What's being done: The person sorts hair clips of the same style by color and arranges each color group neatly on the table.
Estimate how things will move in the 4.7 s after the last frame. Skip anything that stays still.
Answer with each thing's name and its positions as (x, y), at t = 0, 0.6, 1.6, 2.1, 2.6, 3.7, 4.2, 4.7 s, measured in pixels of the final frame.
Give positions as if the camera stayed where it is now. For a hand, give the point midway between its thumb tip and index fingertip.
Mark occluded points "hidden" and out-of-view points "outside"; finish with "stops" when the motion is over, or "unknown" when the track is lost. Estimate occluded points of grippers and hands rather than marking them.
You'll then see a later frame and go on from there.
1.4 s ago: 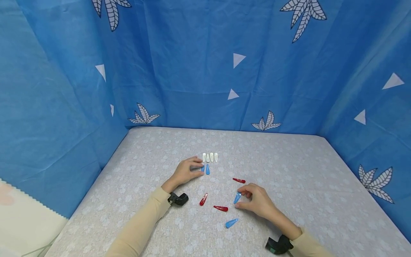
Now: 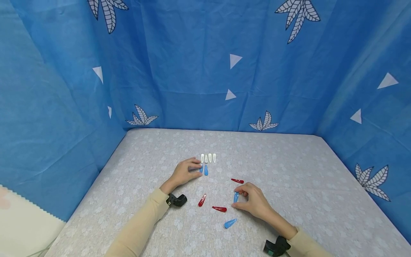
blue hair clip: (236, 197) (235, 190) (213, 166) (211, 167) stops
right hand: (234, 201) (232, 193) (211, 167) (208, 169) (208, 170) (208, 170) (212, 174) (222, 189)

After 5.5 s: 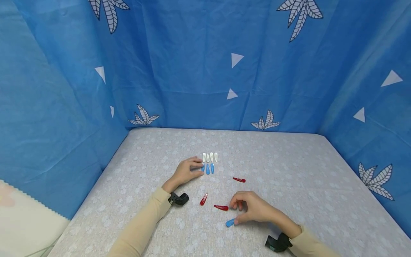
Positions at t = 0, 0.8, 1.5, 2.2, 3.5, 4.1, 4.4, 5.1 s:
blue hair clip: (231, 222) (234, 224) (234, 224) (233, 219) (217, 161) (217, 164) (217, 166) (217, 167)
right hand: (232, 219) (232, 216) (232, 227) (231, 223) (216, 162) (216, 165) (216, 168) (216, 170)

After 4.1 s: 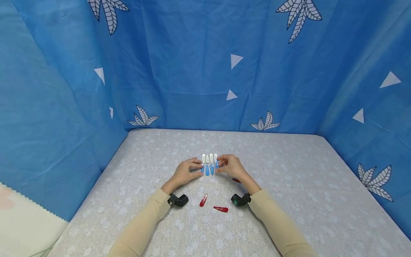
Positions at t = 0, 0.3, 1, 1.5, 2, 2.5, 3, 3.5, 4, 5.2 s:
left hand: (202, 171) (202, 171) (202, 171) (202, 171) (203, 169) (207, 178) (206, 193) (207, 199) (206, 201) (207, 203)
right hand: (215, 166) (215, 169) (215, 171) (217, 169) (219, 170) (223, 184) (225, 201) (222, 208) (220, 211) (218, 213)

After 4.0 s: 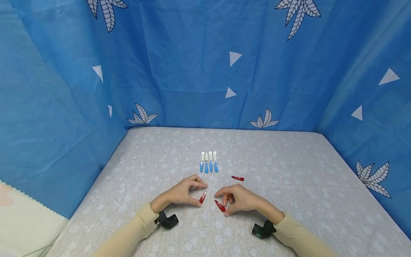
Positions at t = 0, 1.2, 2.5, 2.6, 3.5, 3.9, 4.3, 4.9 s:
red hair clip: (203, 198) (204, 197) (199, 180) stops
red hair clip: (220, 206) (219, 205) (219, 187) (217, 182) (208, 178) stops
left hand: (205, 198) (205, 200) (200, 183) stops
right hand: (219, 208) (217, 210) (217, 190) (215, 184) (205, 180) stops

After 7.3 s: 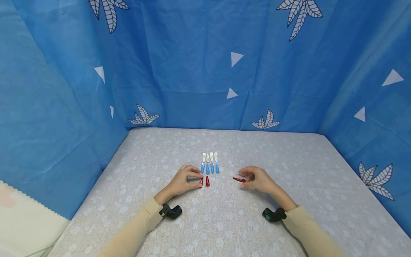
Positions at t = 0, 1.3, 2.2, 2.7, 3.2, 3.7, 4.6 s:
red hair clip: (240, 179) (237, 179) (237, 178) (239, 173) (232, 170) (220, 175) (213, 180)
right hand: (240, 181) (236, 181) (236, 180) (237, 176) (231, 171) (218, 177) (210, 182)

